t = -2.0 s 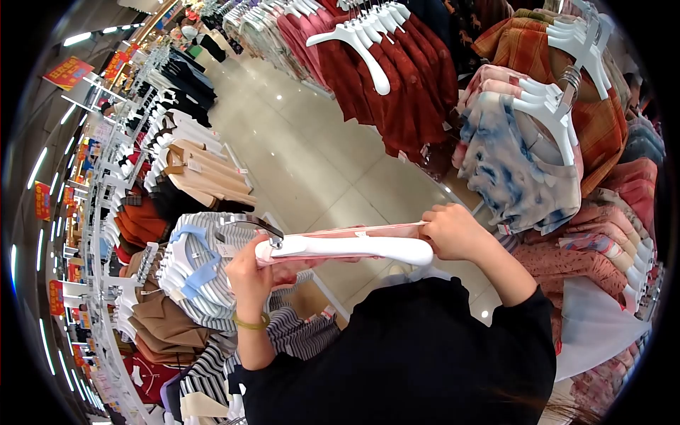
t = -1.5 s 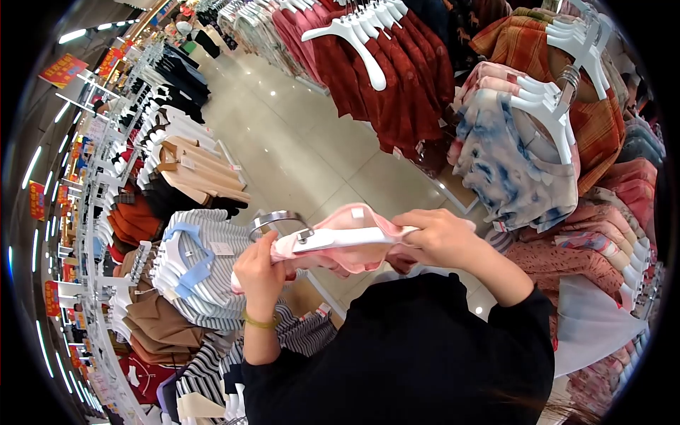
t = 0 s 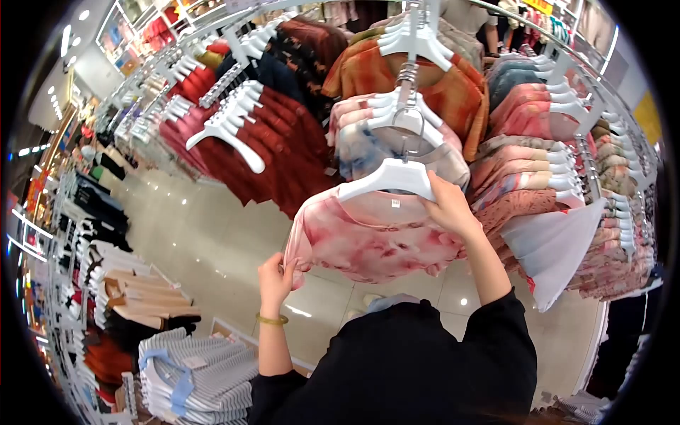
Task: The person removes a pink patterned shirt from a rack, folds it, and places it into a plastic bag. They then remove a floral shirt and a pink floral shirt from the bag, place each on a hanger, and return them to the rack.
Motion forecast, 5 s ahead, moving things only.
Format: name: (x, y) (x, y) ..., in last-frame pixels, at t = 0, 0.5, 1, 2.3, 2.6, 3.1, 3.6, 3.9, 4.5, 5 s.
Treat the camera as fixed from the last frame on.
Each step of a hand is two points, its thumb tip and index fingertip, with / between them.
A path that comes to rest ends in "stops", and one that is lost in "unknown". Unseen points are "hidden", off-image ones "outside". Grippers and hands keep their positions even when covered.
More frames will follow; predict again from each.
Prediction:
pink floral shirt: (372, 239) (374, 218) (371, 227) (377, 256) (379, 249) (392, 259) (404, 266) (404, 279) (410, 283) (404, 277)
white plastic hanger: (395, 175) (389, 160) (392, 167) stops
left hand: (293, 260)/(287, 261) (304, 238)/(308, 250) (324, 237)/(322, 231) (341, 326)/(338, 329) (336, 328)/(337, 330) (345, 346)/(345, 339) (407, 371)/(409, 354) (420, 379)/(420, 361) (383, 372)/(395, 365) (359, 357)/(368, 362)
right hand: (421, 196)/(427, 180) (408, 182)/(414, 169) (444, 232)/(432, 206) (387, 329)/(394, 315) (401, 329)/(412, 321) (445, 336)/(447, 331) (425, 379)/(436, 359) (432, 383)/(433, 378) (464, 371)/(457, 370) (471, 344)/(463, 344)

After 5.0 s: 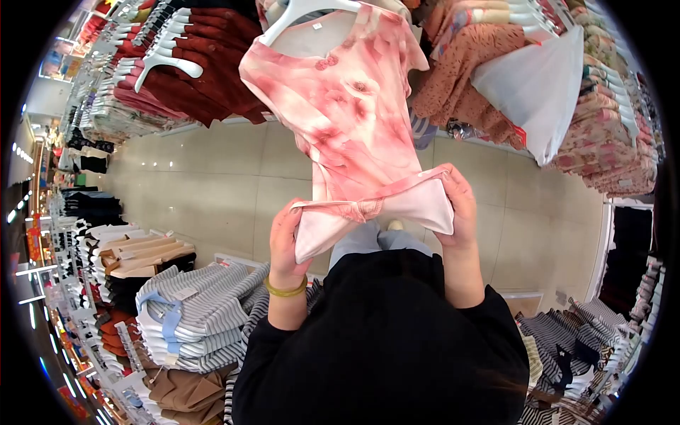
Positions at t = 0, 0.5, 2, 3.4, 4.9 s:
pink floral shirt: (348, 117) (322, 87) (305, 23) (309, 22) (318, 23)
white plastic hanger: (305, 5) (305, 5) (305, 5) (320, 9) (320, 11)
left hand: (292, 207)/(305, 212) (276, 170)/(279, 176) outside (260, 25)/(259, 23) (268, 27)/(264, 29)
right hand: (444, 174)/(432, 174) (337, 149)/(340, 149) (352, 12)/outside (382, 22)/(382, 19) (379, 25)/(382, 21)

